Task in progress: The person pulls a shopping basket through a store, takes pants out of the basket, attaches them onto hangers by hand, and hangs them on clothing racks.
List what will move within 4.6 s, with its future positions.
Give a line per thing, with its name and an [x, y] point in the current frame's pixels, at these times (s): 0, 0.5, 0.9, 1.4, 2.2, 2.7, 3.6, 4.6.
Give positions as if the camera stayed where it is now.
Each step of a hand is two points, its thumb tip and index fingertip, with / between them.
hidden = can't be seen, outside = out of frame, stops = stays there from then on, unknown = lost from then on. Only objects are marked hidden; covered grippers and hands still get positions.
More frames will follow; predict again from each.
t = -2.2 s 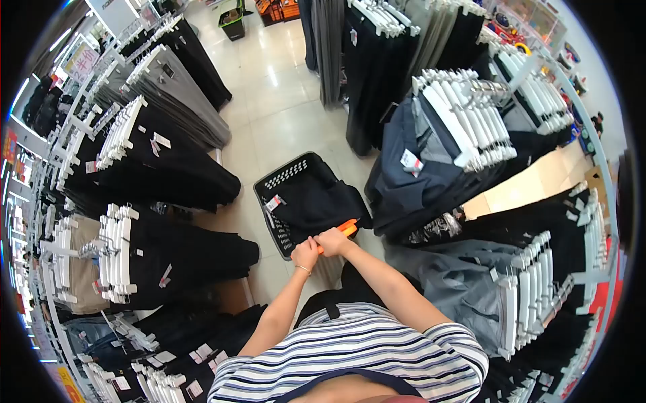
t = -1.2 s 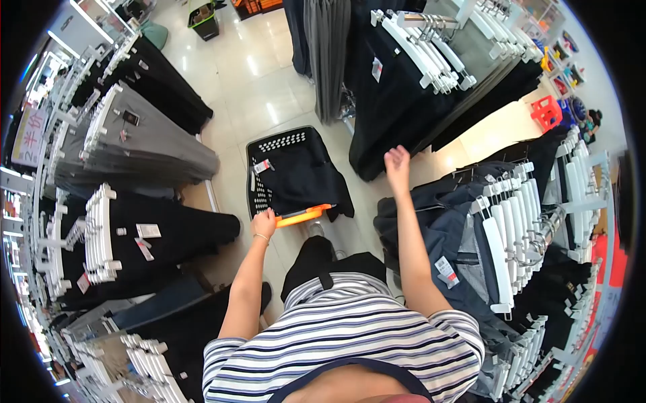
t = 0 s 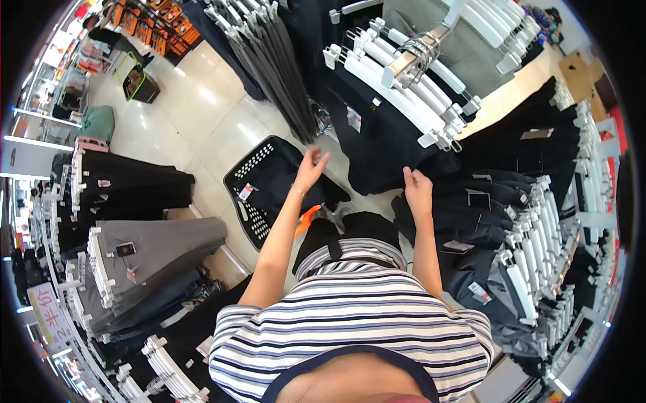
black pants on white clip hanger: [382, 143] [385, 167] [372, 176] [226, 145] [280, 186] [287, 184] stops
black pants on white clip hanger: hidden hidden hidden hidden [373, 135] [376, 140] [367, 166] [377, 143]
left hand: [327, 158]/[318, 149] [332, 131]/[337, 130] [303, 126]/[309, 124] [110, 150]/[113, 140] [256, 194]/[258, 193] [317, 142]/[317, 135] [308, 99]/[312, 99] [434, 170]/[442, 157]
right hand: [406, 168]/[409, 181] [428, 193]/[426, 181] [417, 198]/[436, 182] [287, 155]/[297, 124] [434, 165]/[457, 167] [423, 166]/[420, 160] [444, 174]/[443, 171] [441, 173]/[441, 173]

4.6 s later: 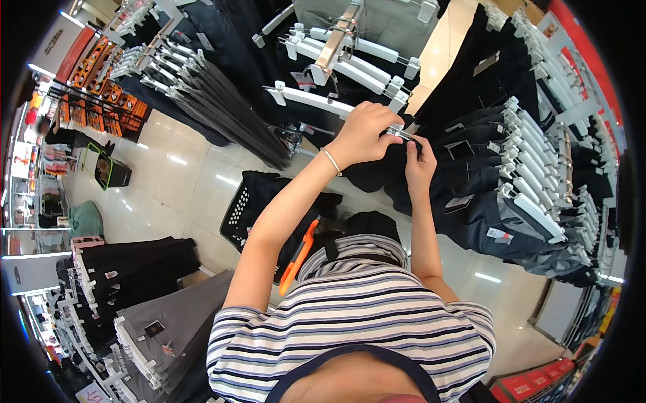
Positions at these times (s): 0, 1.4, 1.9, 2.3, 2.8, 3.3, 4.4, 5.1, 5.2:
black pants on white clip hanger: [338, 139] [325, 147] [310, 157] [310, 158] [318, 154] [317, 149] [326, 165] [166, 226] [164, 235]
left hand: [399, 140]/[401, 125] [257, 105]/[256, 103] [249, 121]/[243, 115] [248, 124]/[245, 124] [248, 127]/[243, 124] [264, 133]/[260, 126] [263, 142]/[260, 133] [109, 283]/[107, 278] [113, 297]/[112, 293]
right hand: [409, 141]/[410, 140] [376, 145]/[381, 134] [252, 117]/[257, 101] [253, 119]/[261, 107] [274, 142]/[267, 123] [393, 131]/[397, 122] [415, 133]/[422, 126] [245, 182]/[243, 170] [230, 190]/[224, 179]

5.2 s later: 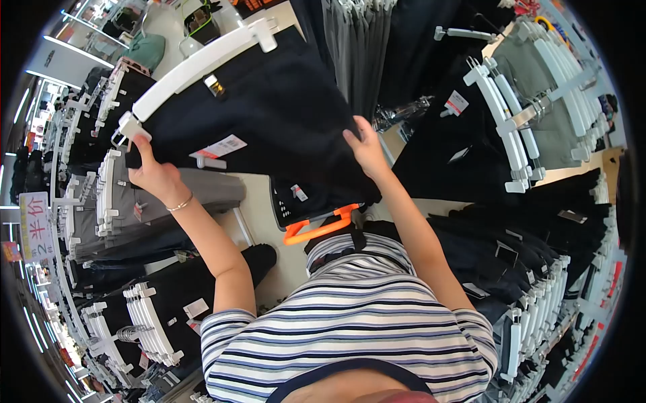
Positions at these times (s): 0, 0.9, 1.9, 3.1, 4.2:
black pants on white clip hanger: [260, 119] [332, 170] [348, 180] stops
black pants on white clip hanger: [457, 149] [457, 149] [461, 197] [441, 163] [442, 169]
left hand: [141, 135]/[142, 130] [302, 178]/[304, 177] [443, 112]/[446, 109] [412, 99]/[403, 89] [407, 100]/[402, 98]
right hand: [344, 131]/[345, 117] [493, 200]/[503, 199] [510, 234]/[512, 228] [454, 119]/[463, 104] [429, 103]/[439, 99]

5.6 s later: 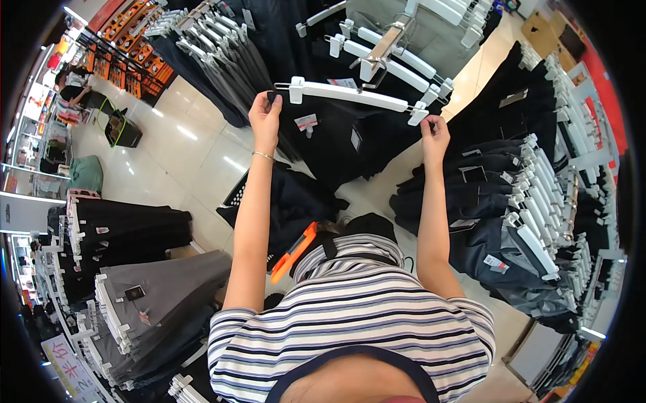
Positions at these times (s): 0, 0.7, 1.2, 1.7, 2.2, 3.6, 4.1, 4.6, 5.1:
black pants on white clip hanger: [351, 136] [351, 136] [351, 139] [351, 144] [338, 149] [346, 154] [353, 144] [363, 153] [373, 178]
left hand: [280, 96]/[278, 96] [285, 108]/[281, 98] [284, 114]/[271, 104] [286, 117]/[274, 109] [289, 117]/[278, 116] [308, 143]/[305, 135] [294, 135]/[297, 131] [299, 143]/[300, 147] [282, 174]/[285, 162]
right hand: [423, 119]/[426, 119] [421, 129]/[424, 120] [421, 131]/[428, 125] [425, 136]/[438, 131] [323, 109]/[318, 93] [313, 124]/[306, 106] [421, 128]/[430, 121] [422, 140]/[428, 132] [488, 188]/[475, 147]

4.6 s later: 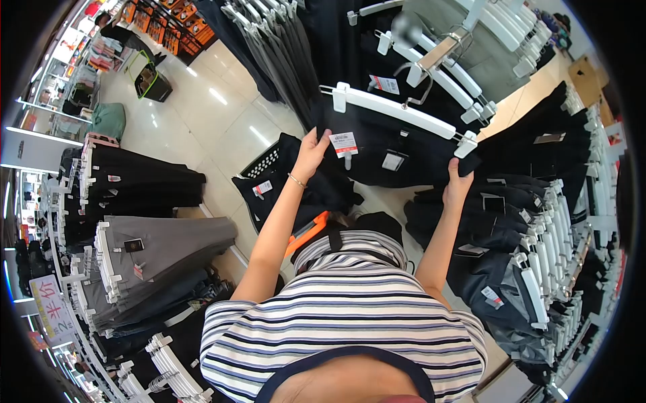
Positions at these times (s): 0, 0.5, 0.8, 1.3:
black pants on white clip hanger: [392, 156] [398, 187] [291, 168] [295, 186]
left hand: [330, 133]/[330, 137] [307, 162]/[312, 151] [194, 185]/[184, 178] [237, 187]/[240, 190]
right hand: [453, 158]/[461, 151] [507, 225]/[504, 180] [403, 143]/[415, 114] [470, 140]/[480, 133]

